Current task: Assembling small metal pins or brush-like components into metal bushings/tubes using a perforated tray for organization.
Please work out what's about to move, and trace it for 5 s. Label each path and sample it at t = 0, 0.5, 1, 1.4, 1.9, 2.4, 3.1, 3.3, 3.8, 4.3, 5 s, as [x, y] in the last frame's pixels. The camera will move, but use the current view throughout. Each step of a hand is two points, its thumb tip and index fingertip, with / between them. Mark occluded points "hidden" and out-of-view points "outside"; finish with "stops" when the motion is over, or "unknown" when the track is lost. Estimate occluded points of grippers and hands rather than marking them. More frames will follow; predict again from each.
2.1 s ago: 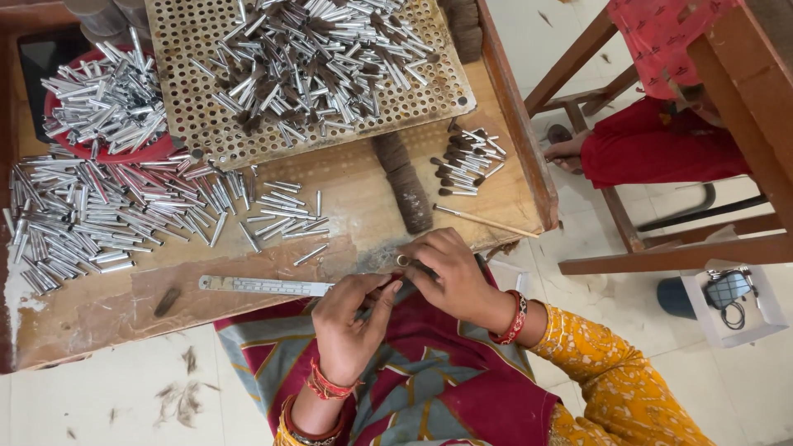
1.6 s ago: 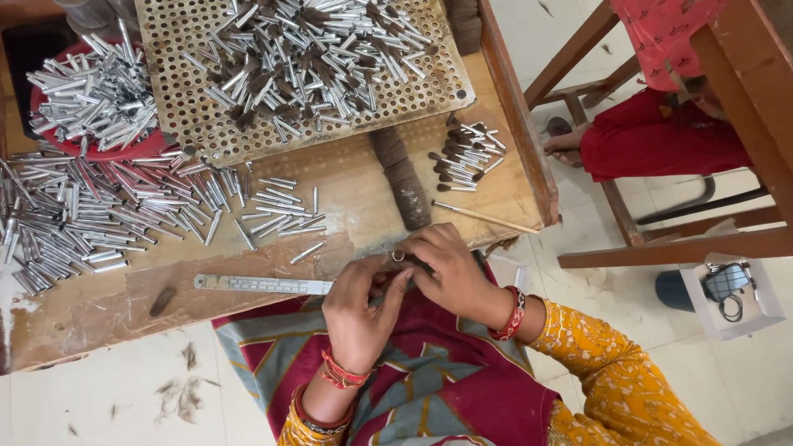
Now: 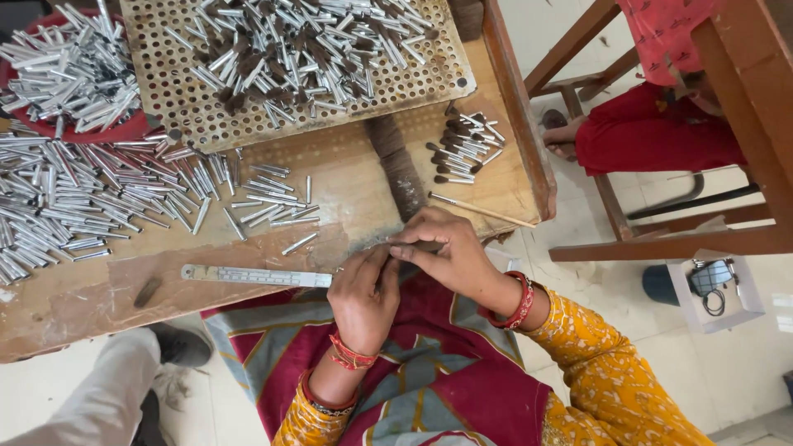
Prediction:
silver metal ferrule tube: [309, 188] [309, 188] [309, 188] [309, 188] [309, 188] [315, 188] [402, 298] [403, 298] [406, 302] [393, 293] [394, 298]
tuft of brown bristles: [402, 261] [411, 286] [415, 289] [415, 297] [403, 309] [423, 287] [413, 299] [413, 299] [414, 304] [404, 298] [415, 299]
left hand: [390, 259]/[385, 246] [398, 290]/[410, 285] [398, 298]/[402, 297] [395, 303]/[397, 302] [393, 315]/[400, 306] [316, 188]/[301, 186] [389, 293]/[387, 285] [391, 293]/[388, 288] [394, 297]/[392, 293] [380, 290]/[374, 286] [382, 295]/[376, 291]
right hand: [399, 253]/[396, 243] [423, 284]/[415, 276] [436, 280]/[426, 277] [418, 316]/[404, 288] [421, 316]/[410, 306] [438, 292]/[428, 284] [428, 300]/[422, 290] [427, 302]/[422, 292] [424, 305]/[420, 294] [412, 300]/[405, 290] [405, 316]/[396, 271]

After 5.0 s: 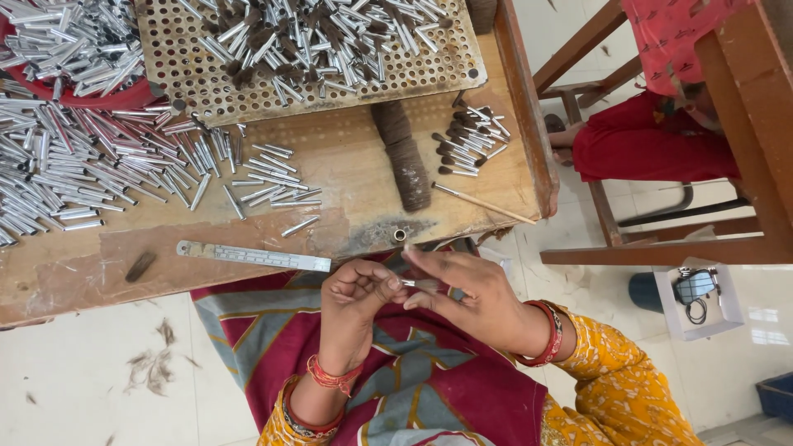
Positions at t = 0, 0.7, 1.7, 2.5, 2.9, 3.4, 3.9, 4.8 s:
thin wooden stick: [483, 203] [483, 203] [483, 203] [434, 269] [434, 271] [494, 198] stops
silver metal ferrule tube: [405, 282] [407, 282] [416, 268] [393, 258] [402, 260] [408, 254] [418, 260] [403, 271]
left hand: [391, 280]/[386, 275] [396, 281]/[394, 277] [415, 276]/[413, 261] [393, 261]/[393, 250] [403, 266]/[399, 256] [411, 268]/[407, 257] [417, 279]/[414, 270] [405, 295]/[394, 285]
right hand: [417, 301]/[412, 255] [439, 295]/[423, 282] [437, 279]/[436, 263] [463, 286]/[441, 267] [462, 283]/[441, 268] [452, 236]/[450, 223] [426, 263]/[426, 258] [409, 283]/[412, 278]

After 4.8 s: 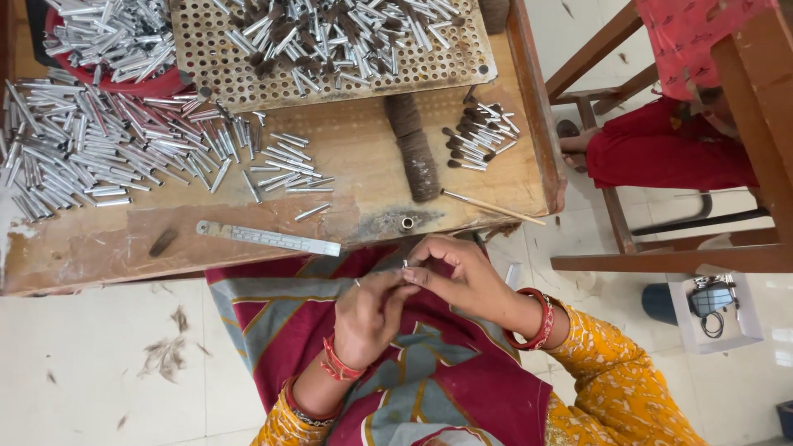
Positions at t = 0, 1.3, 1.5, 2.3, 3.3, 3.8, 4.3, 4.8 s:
silver metal ferrule tube: [405, 264] [354, 252] [351, 253] [479, 164] stops
tuft of brown bristles: hidden [340, 248] [337, 249] [461, 161] stops
left hand: [407, 288]/[396, 277] [319, 264]/[308, 239] [319, 263]/[307, 239] [422, 172]/[424, 141] [420, 175]/[420, 144] [426, 192]/[421, 167] [427, 196]/[422, 172] [426, 210]/[427, 186]
right hand: [411, 275]/[413, 272] [368, 264]/[353, 250] [368, 265]/[354, 253] [486, 201]/[488, 188] [484, 217]/[482, 192] [471, 237]/[449, 220] [466, 234]/[443, 213] [444, 232]/[441, 217]

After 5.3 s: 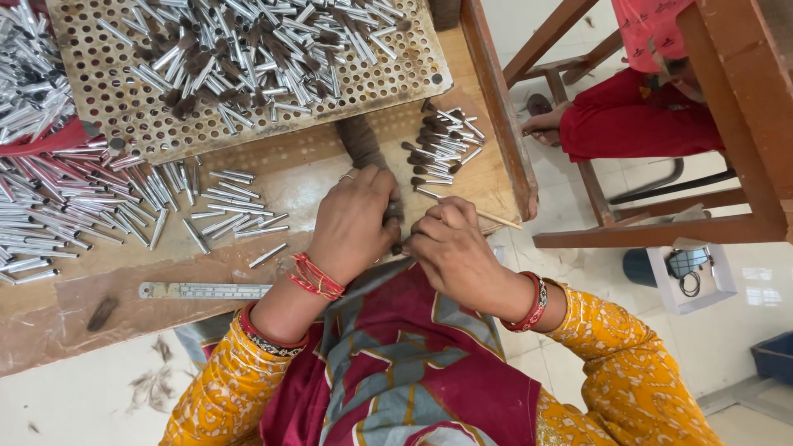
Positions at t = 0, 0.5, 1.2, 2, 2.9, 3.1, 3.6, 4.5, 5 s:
small brass cup mould: [371, 254] [371, 254] [371, 254] [371, 254] [371, 254] [371, 254] [371, 254] [383, 268] [379, 275]
tuft of brown bristles: hidden [401, 240] [404, 235] [400, 237] [390, 299] [401, 301] [342, 307] [382, 269] [380, 274]
left hand: [391, 222]/[388, 198] [352, 223]/[335, 211] [391, 227]/[386, 200] [385, 215]/[375, 196] [382, 300]/[381, 299] [383, 304]/[385, 304] [360, 287]/[352, 277] [371, 279]/[371, 264] [373, 289]/[355, 260]
right hand: [413, 255]/[414, 250] [418, 255]/[404, 243] [417, 251]/[405, 236] [417, 257]/[407, 244] [408, 313]/[394, 296] [402, 316]/[391, 286] [408, 279]/[404, 274] [397, 277]/[387, 253] [394, 299]/[375, 262]

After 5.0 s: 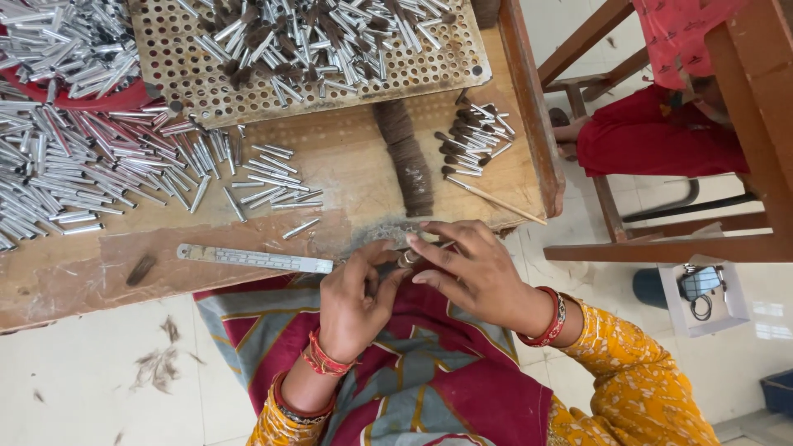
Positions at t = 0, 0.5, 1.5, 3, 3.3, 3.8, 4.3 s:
small brass cup mould: [410, 256] [416, 239] stops
tuft of brown bristles: [410, 256] [416, 239] [414, 232] [416, 236] [416, 233] [417, 254] [418, 275]
left hand: [400, 271]/[387, 241] [312, 241]/[302, 227] [296, 220]/[285, 211] [414, 244]/[407, 231] [405, 245]/[404, 229] [409, 247]/[404, 231] [409, 278]/[424, 276]
right hand: [421, 282]/[409, 242] [419, 249]/[416, 231] [418, 243]/[415, 226] [426, 249]/[415, 225] [422, 253]/[413, 219] [417, 239]/[414, 231] [434, 274]/[427, 266]

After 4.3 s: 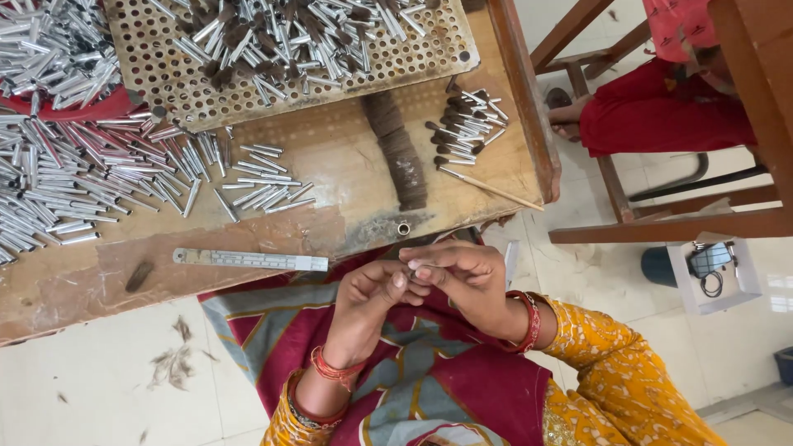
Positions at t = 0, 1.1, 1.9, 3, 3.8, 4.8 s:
tuft of brown bristles: [410, 274] [403, 292] [420, 278] [412, 293] stops
left hand: [401, 277]/[417, 274] [402, 296]/[403, 293] [306, 205]/[300, 195] [392, 283]/[391, 280] [384, 280]/[381, 274] [385, 285]/[384, 278]
right hand: [426, 272]/[418, 265] [422, 305]/[408, 289] [434, 284]/[425, 275] [426, 295]/[421, 286] [414, 293]/[402, 276] [422, 298]/[408, 280]

